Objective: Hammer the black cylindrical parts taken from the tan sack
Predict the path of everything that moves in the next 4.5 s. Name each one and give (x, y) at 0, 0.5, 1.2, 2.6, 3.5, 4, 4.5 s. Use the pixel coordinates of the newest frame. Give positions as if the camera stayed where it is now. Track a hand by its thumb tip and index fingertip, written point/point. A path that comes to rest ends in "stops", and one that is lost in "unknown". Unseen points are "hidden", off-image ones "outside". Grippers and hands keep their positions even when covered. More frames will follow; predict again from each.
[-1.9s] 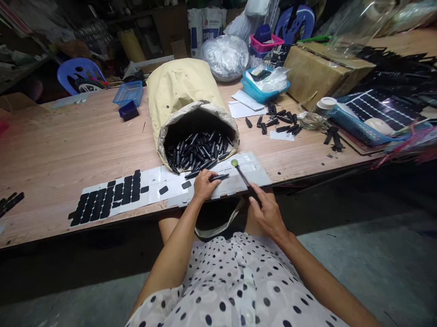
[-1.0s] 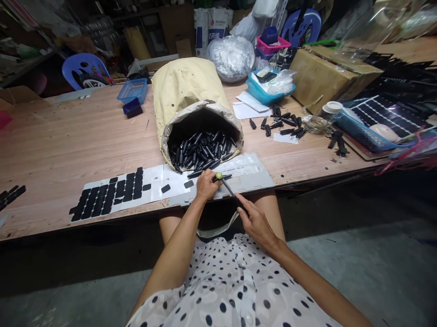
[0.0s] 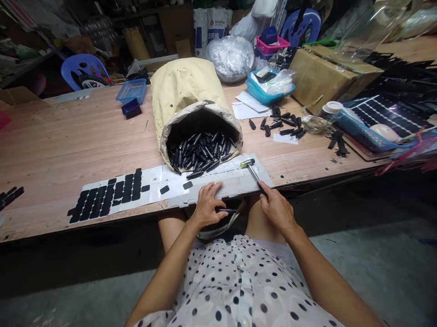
small mallet with yellow tip: (257, 179) (257, 180) (256, 179) (234, 190) (258, 176) stops
black cylindrical part: (195, 175) (195, 175) (196, 175) (216, 178) (219, 179) (236, 219) hidden
left hand: (225, 213)/(225, 209) (218, 206)/(222, 208) (197, 176)/(193, 169) (218, 181)/(218, 177) (221, 181)/(220, 179) (235, 221)/(236, 218) unknown
right hand: (261, 196)/(257, 182) (261, 196)/(258, 182) (260, 195)/(257, 182) (241, 206)/(234, 191) (261, 192)/(260, 180) stops

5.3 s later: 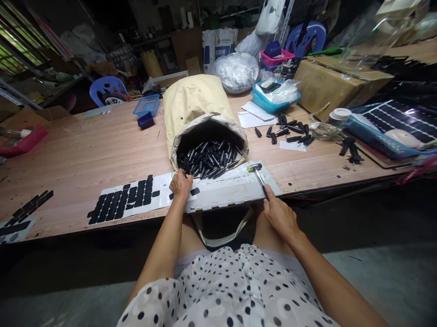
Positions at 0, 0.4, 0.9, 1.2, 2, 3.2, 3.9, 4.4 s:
small mallet with yellow tip: (262, 184) (262, 184) (262, 184) (263, 184) (243, 194) (260, 183) stops
black cylindrical part: (184, 174) (195, 183) (221, 184) (222, 183) (224, 183) (228, 219) hidden hidden
left hand: (187, 176)/(185, 173) (197, 188)/(196, 183) (220, 188)/(222, 182) (222, 186)/(222, 183) (225, 186)/(225, 182) (227, 220)/(228, 216) (221, 209)/(223, 210) (212, 175)/(213, 175)
right hand: (265, 201)/(264, 186) (264, 201)/(264, 186) (264, 202)/(264, 185) (265, 199)/(265, 185) (252, 211)/(245, 195) (267, 198)/(262, 187) stops

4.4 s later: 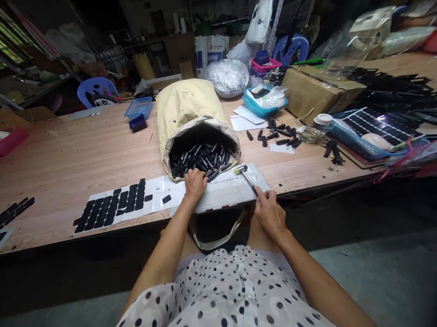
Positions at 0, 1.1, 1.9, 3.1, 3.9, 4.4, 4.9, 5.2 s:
small mallet with yellow tip: (251, 184) hidden (233, 199) (251, 185) (252, 185) (255, 186) stops
black cylindrical part: (207, 174) (221, 186) (220, 187) hidden hidden hidden hidden hidden
left hand: (206, 178)/(207, 177) (218, 190)/(218, 186) (219, 190)/(219, 187) (218, 222)/(220, 223) (253, 261)/(280, 249) unknown

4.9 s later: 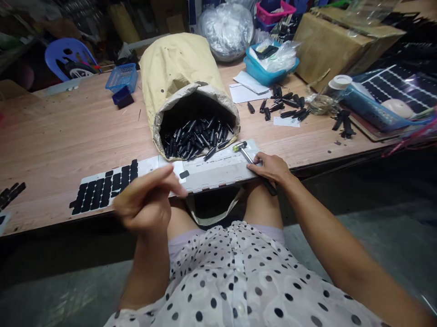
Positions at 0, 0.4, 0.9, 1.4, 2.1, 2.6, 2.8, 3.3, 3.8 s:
right hand: (247, 166)/(254, 165) (248, 162)/(255, 163) (260, 153)/(264, 159) (304, 163)/(291, 163) (295, 161)/(272, 151) (296, 166)/(281, 155) (296, 165)/(282, 155) (301, 162)/(283, 153) (302, 166)/(291, 155)

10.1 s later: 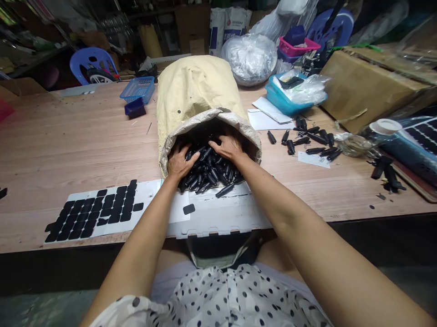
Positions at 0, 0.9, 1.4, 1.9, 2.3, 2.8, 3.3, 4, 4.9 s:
small mallet with yellow tip: (282, 230) (282, 230) (282, 230) (283, 208) (291, 242) (263, 253) (251, 253) (285, 224) (287, 226)
black cylindrical part: hidden hidden (214, 175) (236, 201) (234, 205) (233, 204) (233, 204) (234, 205) (231, 237)
heap of black cylindrical parts: (210, 167) (211, 174) (209, 181) stops
left hand: (198, 153)/(192, 144) (199, 155)/(195, 147) (217, 174)/(215, 165) (237, 203)/(237, 200) (232, 208)/(232, 203) (235, 208)/(234, 203) (234, 207)/(235, 204) (233, 208)/(233, 205) (229, 239)/(230, 235)
right hand: (209, 142)/(213, 142) (218, 148)/(218, 143) (272, 183)/(268, 175) (274, 201)/(276, 199) (275, 224)/(280, 220) (260, 240)/(256, 216) (253, 242)/(245, 219) (285, 218)/(280, 203) (281, 213)/(279, 203)

